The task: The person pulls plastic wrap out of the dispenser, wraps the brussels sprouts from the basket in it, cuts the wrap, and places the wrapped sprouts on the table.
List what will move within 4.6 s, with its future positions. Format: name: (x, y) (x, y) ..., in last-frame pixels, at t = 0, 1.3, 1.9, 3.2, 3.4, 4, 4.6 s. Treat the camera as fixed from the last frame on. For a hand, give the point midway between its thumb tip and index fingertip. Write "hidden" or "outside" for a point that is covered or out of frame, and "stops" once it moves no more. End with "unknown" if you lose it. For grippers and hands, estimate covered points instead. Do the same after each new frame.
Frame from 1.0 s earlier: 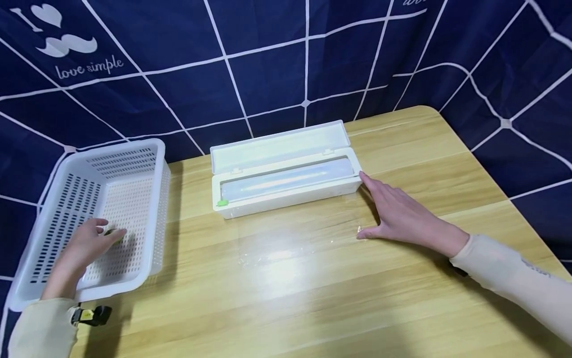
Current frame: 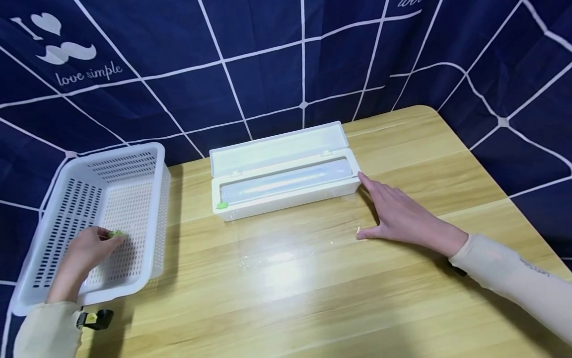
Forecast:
green brussels sprout: (117, 236) (126, 196) (172, 198) (257, 228) (268, 228) (288, 237) (303, 242)
left hand: (118, 239) (131, 196) (179, 200) (264, 231) (276, 232) (296, 243) (312, 246)

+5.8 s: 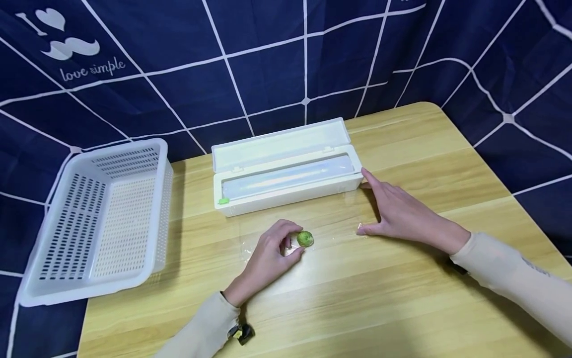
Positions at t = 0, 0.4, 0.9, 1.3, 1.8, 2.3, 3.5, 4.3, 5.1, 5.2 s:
left hand: (312, 242) (305, 245) (282, 251) (269, 262) (257, 266) (249, 267) (249, 267) (257, 264) (253, 258) (253, 256)
right hand: (370, 199) (373, 199) (372, 219) (370, 241) (374, 244) (376, 241) (377, 235) (376, 228) (372, 221) (371, 220)

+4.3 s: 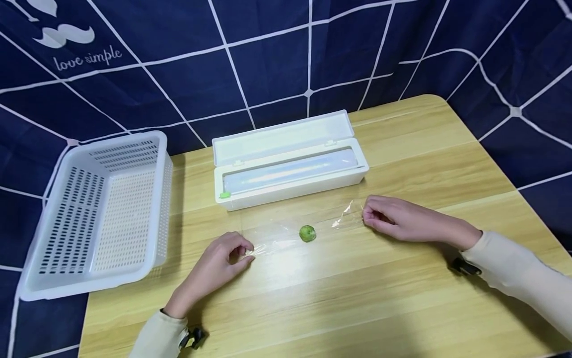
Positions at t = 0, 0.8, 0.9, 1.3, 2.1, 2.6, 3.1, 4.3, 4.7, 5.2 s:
clear plastic wrap sheet: (303, 224) (303, 220) (303, 219) (302, 216) (301, 217) (276, 228) stops
left hand: (259, 259) (255, 253) (255, 251) (254, 245) (245, 236) (227, 197) (236, 185) (240, 189) stops
right hand: (379, 223) (375, 216) (374, 216) (371, 211) (371, 201) (361, 194) (347, 195) (304, 193) (279, 191) (258, 192)

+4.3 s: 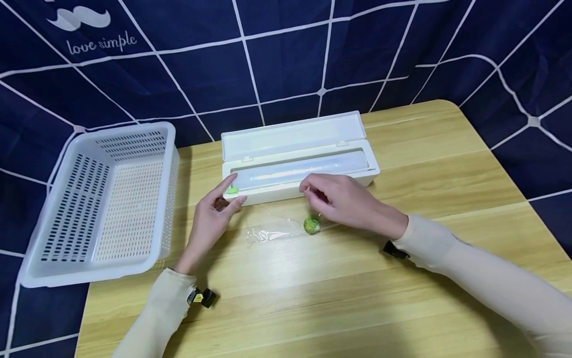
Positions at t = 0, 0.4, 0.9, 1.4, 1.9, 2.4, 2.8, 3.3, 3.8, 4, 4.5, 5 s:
green slide cutter: (232, 190) (232, 190) (232, 190) (232, 190) (232, 190) (232, 190) (232, 189) (233, 189) (234, 189) (235, 189) (239, 189) (248, 188)
right hand: (314, 193) (289, 190) (268, 190) (254, 193) (244, 193) (237, 192) (238, 193) (240, 193) (245, 193) (246, 193) (250, 192) (258, 190)

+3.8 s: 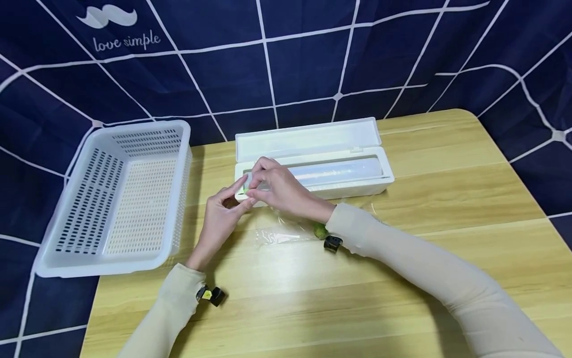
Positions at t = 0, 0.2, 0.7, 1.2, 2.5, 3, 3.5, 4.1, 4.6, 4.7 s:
green slide cutter: (247, 190) (247, 190) (252, 190) (261, 190) (279, 187) (292, 186) (302, 184) (312, 183) (319, 182) (323, 182)
right hand: (257, 194) (259, 194) (263, 194) (270, 192) (291, 190) (305, 188) (315, 187) (323, 187) (333, 184) (336, 183)

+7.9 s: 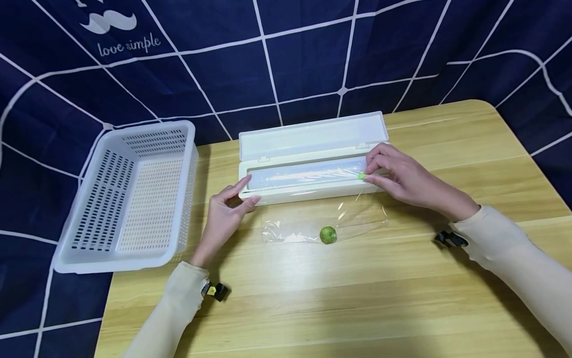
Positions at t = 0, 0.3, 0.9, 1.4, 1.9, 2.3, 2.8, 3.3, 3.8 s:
green slide cutter: (362, 176) (365, 177) (376, 175) (382, 175) (387, 174) (388, 174) (394, 173) stops
left hand: (262, 186) (262, 187) (262, 188) (262, 188) (262, 188) (262, 188) (262, 188) (262, 189) (255, 196)
right hand: (379, 179) (382, 179) (392, 178) (399, 178) (404, 178) (404, 177) (409, 176) stops

